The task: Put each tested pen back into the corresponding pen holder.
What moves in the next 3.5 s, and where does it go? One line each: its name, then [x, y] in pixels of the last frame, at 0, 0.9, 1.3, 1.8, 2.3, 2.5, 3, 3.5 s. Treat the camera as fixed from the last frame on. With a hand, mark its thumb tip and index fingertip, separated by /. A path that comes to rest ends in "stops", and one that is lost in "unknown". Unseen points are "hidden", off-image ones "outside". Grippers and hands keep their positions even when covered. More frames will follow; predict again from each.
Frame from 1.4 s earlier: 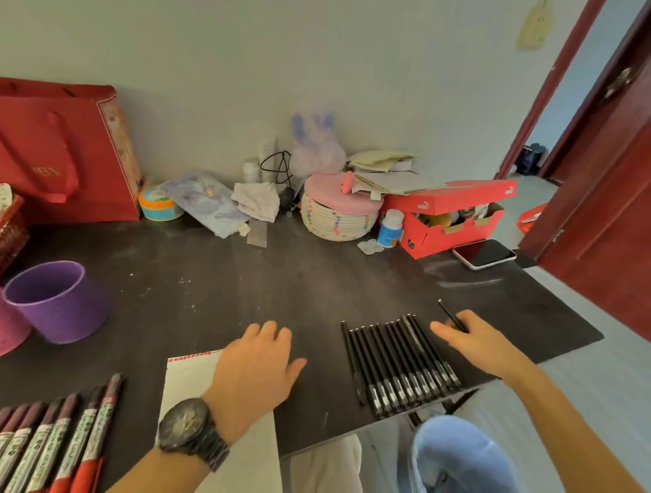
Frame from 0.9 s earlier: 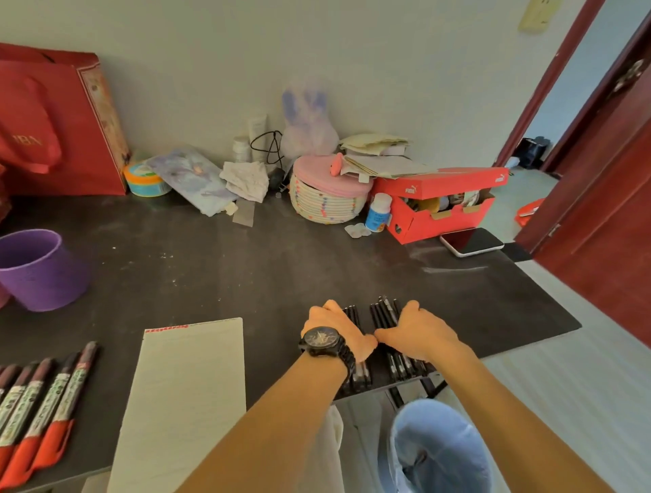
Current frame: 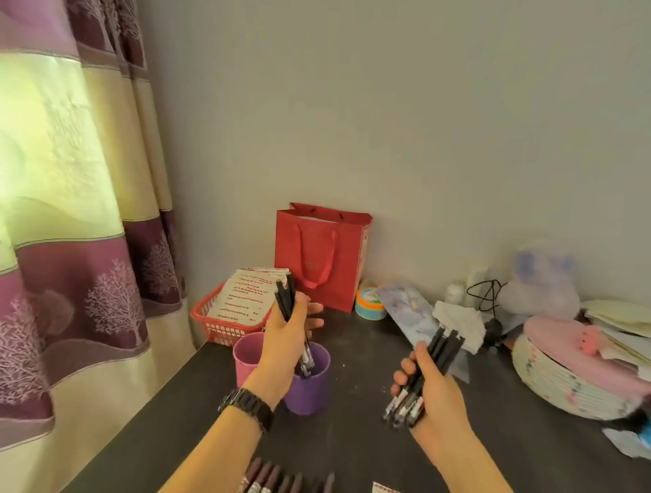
bunch of black pens: [294, 325] [300, 348] [300, 348] [300, 348] [300, 348] [300, 348] hidden hidden
bunch of black pens: [424, 378] [316, 355] [316, 355] [316, 355] [316, 355] hidden hidden hidden
bunch of red markers: [261, 478] [261, 478] [261, 478] outside [201, 411] [208, 334] [253, 320] [264, 353]
bunch of red markers: [313, 485] [313, 485] [313, 485] outside [301, 473] [301, 353] [278, 316] [266, 348]
left hand: [301, 294]/[308, 299] [289, 293]/[294, 291] [236, 470]/[189, 444] outside/[219, 460] [212, 389]/[211, 385] [211, 311]/[212, 307] [258, 301]/[244, 288] [244, 298]/[262, 300]
right hand: [413, 342]/[407, 357] [337, 307]/[339, 310] [275, 491]/outside outside/[296, 466] [268, 432]/[274, 423] [286, 308]/[298, 307] [268, 287]/[279, 278] [259, 307]/[247, 305]

